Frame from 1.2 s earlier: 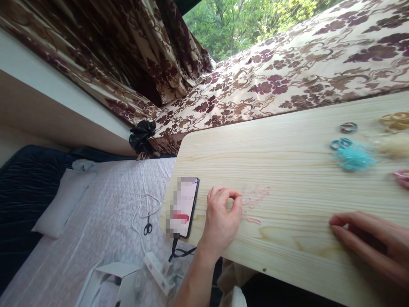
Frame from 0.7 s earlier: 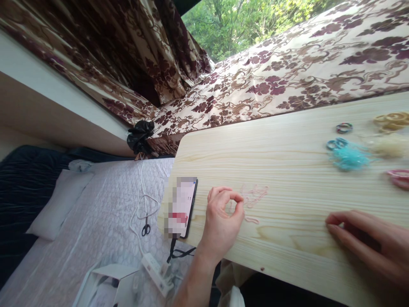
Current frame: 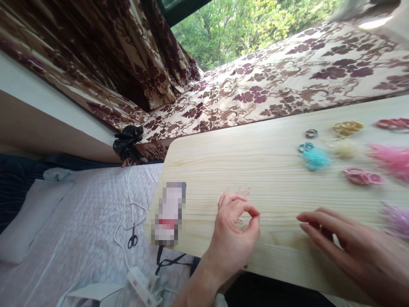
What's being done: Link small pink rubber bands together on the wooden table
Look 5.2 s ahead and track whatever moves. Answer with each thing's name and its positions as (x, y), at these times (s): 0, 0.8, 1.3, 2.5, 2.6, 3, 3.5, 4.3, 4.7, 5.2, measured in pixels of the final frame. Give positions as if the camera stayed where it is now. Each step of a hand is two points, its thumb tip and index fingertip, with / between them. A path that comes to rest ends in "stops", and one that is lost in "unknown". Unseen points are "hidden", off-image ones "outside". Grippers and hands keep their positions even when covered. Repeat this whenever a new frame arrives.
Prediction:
small pink rubber band: (259, 215) (279, 221) (377, 225) outside outside outside hidden hidden hidden hidden
left hand: (252, 214)/(260, 218) (269, 219)/(278, 227) (253, 205)/(261, 201) (236, 203)/(237, 196) (235, 204)/(235, 197) (233, 202)/(235, 196) (235, 202)/(236, 196) (238, 200)/(238, 197) (234, 202)/(233, 199) (214, 202)/(219, 202)
right hand: (304, 222)/(298, 224) (326, 228)/(322, 230) (398, 232)/(388, 232) outside outside outside outside outside outside (343, 246)/(333, 236)

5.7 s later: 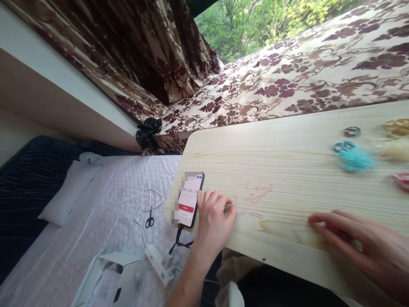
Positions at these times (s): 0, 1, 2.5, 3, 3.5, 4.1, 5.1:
small pink rubber band: hidden (241, 208) outside outside hidden hidden hidden
small pink rubber band: (256, 214) (256, 214) (256, 214) (256, 214) (256, 214) (256, 212) (276, 211)
left hand: (231, 204)/(233, 207) (231, 200)/(237, 207) (270, 199)/(280, 197) (247, 200)/(251, 199) (246, 206)/(251, 210) (245, 209)/(251, 215) (267, 209)/(278, 216)
right hand: (317, 222)/(311, 225) (319, 224)/(312, 226) outside outside (354, 232)/(341, 229) (342, 227)/(330, 229) (339, 228)/(327, 227)

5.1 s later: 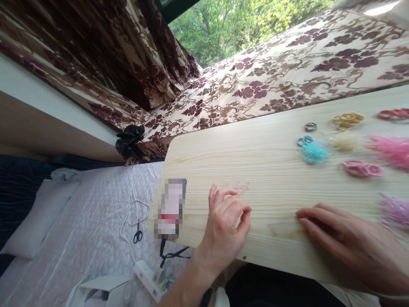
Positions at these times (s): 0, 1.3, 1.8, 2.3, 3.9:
small pink rubber band: (251, 209) (280, 218) (286, 218) (290, 219) hidden
left hand: (242, 208)/(252, 213) (268, 218)/(281, 222) (276, 220)/(288, 224) (276, 220)/(287, 224) (220, 191)/(226, 191)
right hand: (303, 216)/(296, 217) (295, 225)/(285, 217) (297, 228)/(288, 221) (305, 220)/(296, 226) (305, 223)/(300, 219)

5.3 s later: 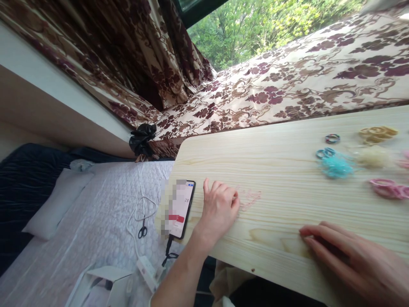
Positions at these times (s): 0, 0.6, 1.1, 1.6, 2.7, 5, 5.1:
small pink rubber band: hidden hidden (243, 205) (248, 203) (276, 219) hidden hidden
left hand: (235, 195)/(238, 202) (235, 192)/(237, 202) (234, 195)/(239, 202) (243, 202)/(248, 210) (276, 218)/(275, 218) (220, 194)/(225, 194) (218, 199)/(224, 201)

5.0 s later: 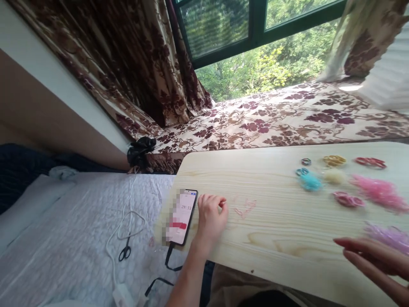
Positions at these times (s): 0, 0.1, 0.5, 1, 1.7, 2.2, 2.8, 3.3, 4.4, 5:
small pink rubber band: hidden hidden hidden (235, 223) (252, 219) (273, 222) (282, 218) (377, 222) hidden hidden
left hand: (221, 202)/(226, 202) (219, 206)/(225, 208) (229, 226)/(231, 227) (227, 222)/(231, 229) (244, 220)/(250, 225) (266, 223)/(271, 229) (270, 221)/(276, 228) (251, 207)/(257, 208) (227, 200)/(231, 200) (231, 197)/(234, 201)

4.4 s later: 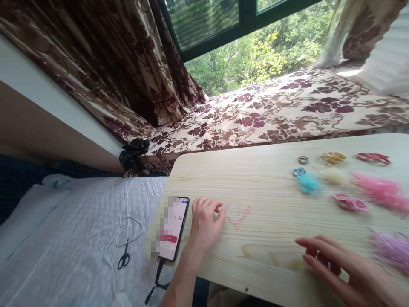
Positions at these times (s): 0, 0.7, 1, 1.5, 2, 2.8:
small pink rubber band: hidden hidden (231, 218) (236, 208) (248, 211) (273, 235)
left hand: (219, 209)/(224, 208) (224, 204)/(227, 209) (223, 202)/(227, 208) (229, 206)/(235, 212) (244, 213)/(251, 218) (269, 235)/(270, 222)
right hand: (303, 257)/(295, 247) (289, 245)/(281, 243) (289, 247)/(281, 244) (288, 246)/(281, 244) (287, 246)/(281, 246) (293, 239)/(282, 237)

